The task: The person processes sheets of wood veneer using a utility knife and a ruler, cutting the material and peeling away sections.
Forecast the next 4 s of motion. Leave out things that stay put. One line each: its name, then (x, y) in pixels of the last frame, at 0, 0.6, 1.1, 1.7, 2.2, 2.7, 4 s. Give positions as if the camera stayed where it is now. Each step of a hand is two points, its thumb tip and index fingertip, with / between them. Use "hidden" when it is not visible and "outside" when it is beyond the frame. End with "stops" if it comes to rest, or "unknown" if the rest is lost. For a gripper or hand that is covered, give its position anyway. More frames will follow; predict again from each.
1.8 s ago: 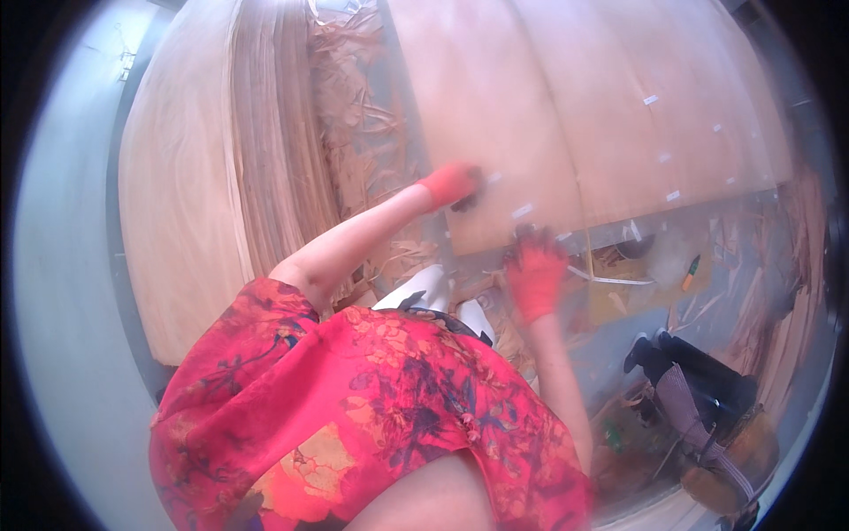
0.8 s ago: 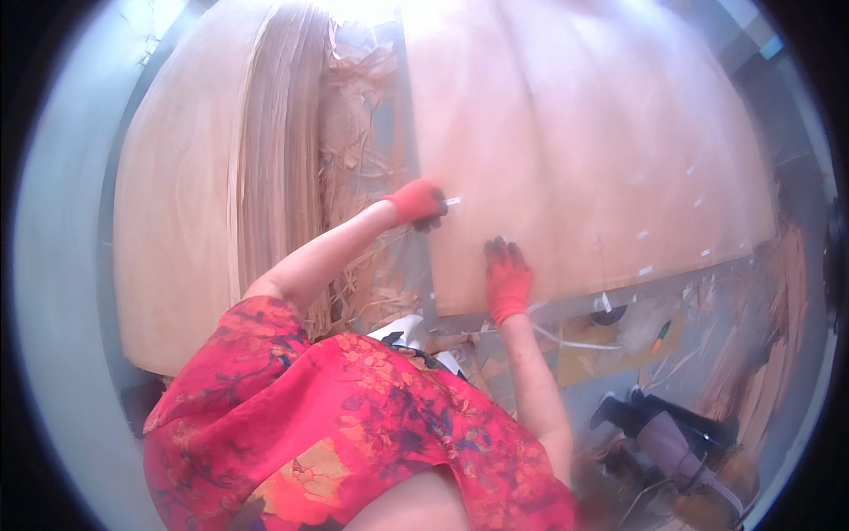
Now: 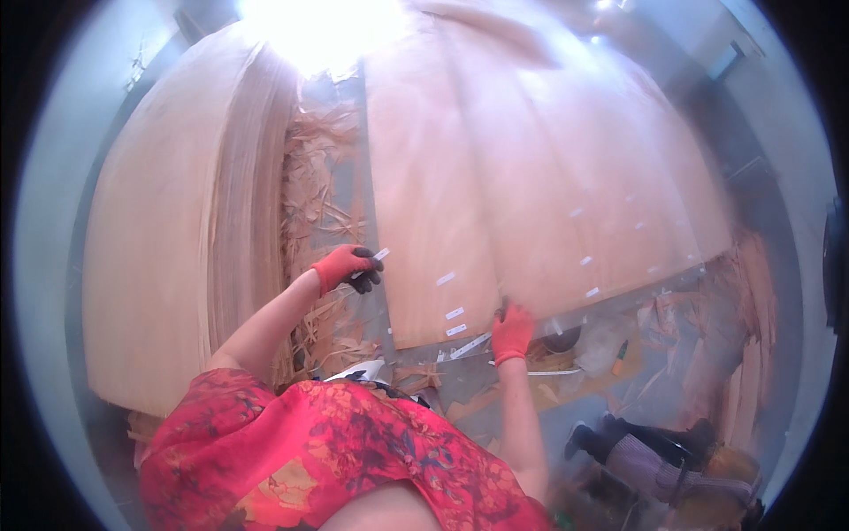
strip of white tape: (379, 256) (491, 197) (562, 184) (552, 180) (555, 178) hidden (578, 243)
left hand: (377, 261)/(380, 267) (490, 202)/(490, 208) (556, 184)/(555, 188) (545, 191)/(539, 192) (555, 172)/(552, 179) (592, 201)/(587, 209) (566, 254)/(577, 246)
right hand: (497, 313)/(506, 296) (562, 216)/(585, 189) (558, 206)/(585, 175) (558, 207)/(561, 177) (556, 203)/(557, 181) (588, 202)/(589, 202) (618, 296)/(630, 289)

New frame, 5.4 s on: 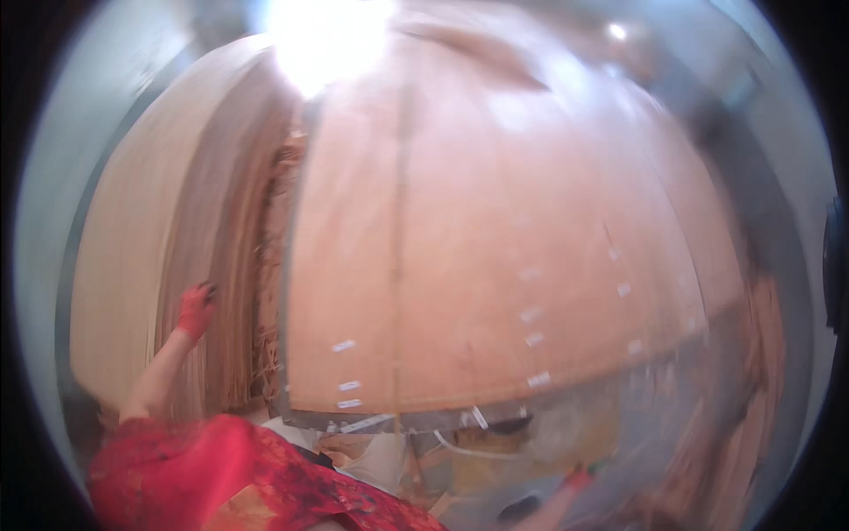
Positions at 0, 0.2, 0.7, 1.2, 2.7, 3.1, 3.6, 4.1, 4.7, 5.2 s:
green and yellow utility knife: (588, 471) (557, 461) (400, 385) (377, 355) (273, 282) (278, 301) (206, 313) (553, 336) (576, 422) (713, 491)
loose wood veneer sheet: (480, 56) (480, 56) (480, 56) (480, 56) (480, 56) (480, 56) (480, 56) (480, 56) (411, 242) (439, 213)
left hand: (212, 307)/(217, 292) (216, 316)/(217, 303) (159, 304)/(159, 293) (140, 302)/(140, 291) (242, 180)/(241, 156) (289, 118)/(298, 97) (240, 142)/(248, 120) (376, 103)/(414, 95) (397, 115)/(423, 122) (408, 44)/(410, 47)
right hand: (594, 459)/(601, 456) (571, 485)/(579, 489) (414, 393)/(431, 380) (385, 353)/(397, 347) (303, 325)/(321, 294) (298, 337)/(323, 312) (225, 347)/(244, 333) (537, 409)/(578, 351) (562, 436)/(589, 423) (685, 498)/(706, 483)

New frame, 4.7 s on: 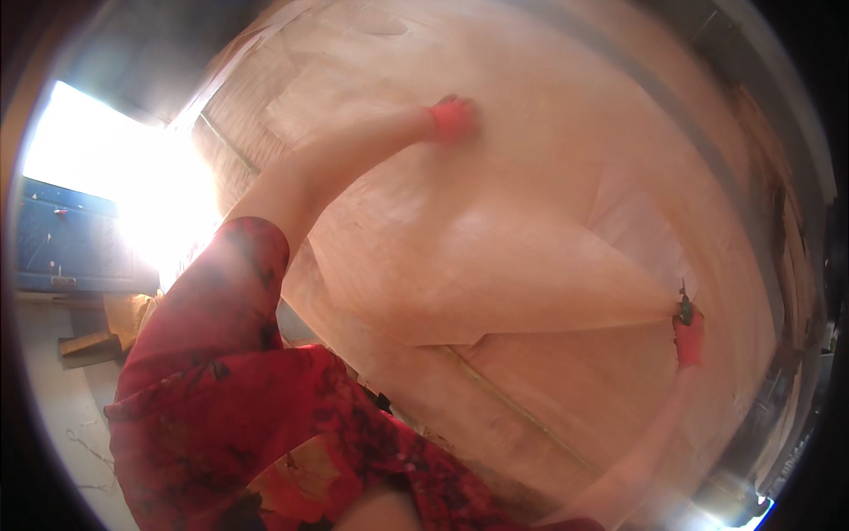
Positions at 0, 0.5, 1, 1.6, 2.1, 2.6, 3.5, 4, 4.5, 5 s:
green and yellow utility knife: (685, 308) (759, 326) hidden (629, 390) (522, 398) (494, 386) (502, 376) (521, 376) (613, 373) (639, 408)
loose wood veneer sheet: (497, 232) (490, 206) (674, 83) (533, 194) (508, 211) (525, 213) (514, 182) (537, 209) (599, 173) (544, 181)
left hand: (449, 137)/(474, 133) (456, 70)/(457, 73) unknown
right hand: (677, 316)/(684, 301) (750, 332)/(755, 321) unknown

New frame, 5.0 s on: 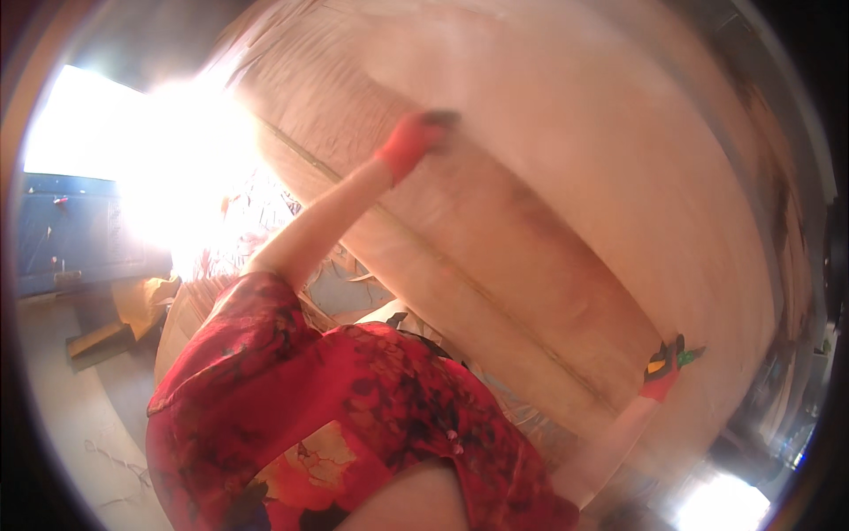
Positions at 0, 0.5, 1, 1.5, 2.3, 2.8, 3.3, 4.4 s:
green and yellow utility knife: (675, 360) (662, 362) (664, 372) (575, 316) (588, 321) (605, 331) (582, 249) (444, 129)
loose wood veneer sheet: (610, 166) (576, 187) (576, 184) (567, 184) (564, 187) (562, 184) (519, 149) (519, 149)
left hand: (443, 130)/(456, 116) (447, 196)/(456, 182) (455, 187)/(460, 167) (437, 135)/(446, 121) (429, 169)/(439, 154) (401, 131)/(397, 111) (452, 132)/(449, 107) (431, 114)/(430, 90)
right hand: (678, 345)/(682, 336) (661, 347)/(667, 340) (669, 366)/(675, 359) (574, 315)/(577, 302) (593, 326)/(596, 307) (602, 329)/(608, 310) (562, 251)/(581, 229) (441, 139)/(448, 113)

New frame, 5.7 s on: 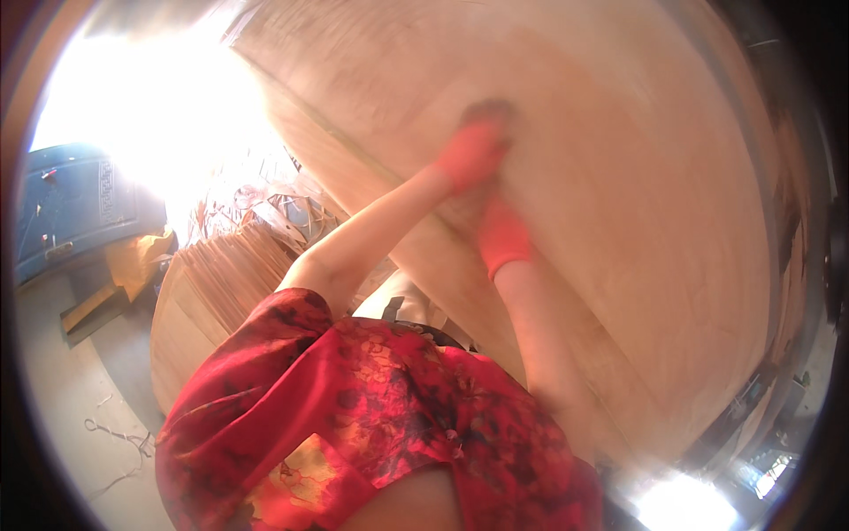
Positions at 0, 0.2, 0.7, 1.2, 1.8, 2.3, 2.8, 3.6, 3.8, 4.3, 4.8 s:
green and yellow utility knife: hidden hidden hidden (553, 253) (605, 284) (672, 301) (569, 119) (568, 115) (542, 90) (502, 92) (552, 100)
left hand: (509, 144)/(511, 110) (511, 147)/(512, 112) (537, 169)/(547, 141) (571, 231)/(595, 216) (569, 230)/(591, 214) (564, 232)/(586, 214) (576, 239)/(599, 218) (485, 105)/(477, 62) (486, 105)/(477, 62) (480, 111)/(478, 79) (515, 98)/(513, 59)
right hand: (492, 217)/(492, 178) (508, 231)/(504, 195) (522, 244)/(510, 211) (563, 276)/(547, 243) (622, 296)/(603, 280) (679, 307)/(670, 285) (579, 140)/(568, 107) (576, 130)/(563, 97) (555, 106)/(532, 79) (514, 89)/(484, 86) (573, 102)/(542, 91)

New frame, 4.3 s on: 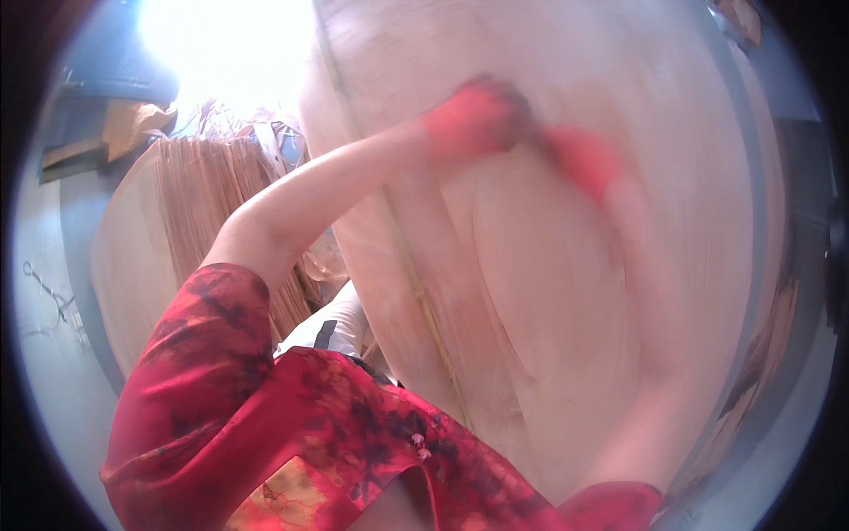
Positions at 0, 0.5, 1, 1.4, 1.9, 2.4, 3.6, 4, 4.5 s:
green and yellow utility knife: (541, 138) (588, 174) (603, 193) (610, 214) (637, 214) (616, 226) (618, 253) (616, 260) (607, 348)
left hand: (506, 148)/(524, 113) (551, 154)/(573, 112) (580, 192)/(598, 143) (575, 187)/(593, 149) (572, 183)/(590, 148) (580, 200)/(593, 197) (578, 207)/(592, 203) (608, 257)/(634, 239) (599, 247)/(622, 231)
right hand: (555, 142)/(526, 122) (608, 188)/(583, 159) (617, 201)/(593, 174) (623, 232)/(609, 199) (635, 242)/(637, 203) (614, 243)/(620, 209) (622, 269)/(617, 235) (624, 274)/(619, 239) (601, 366)/(614, 339)

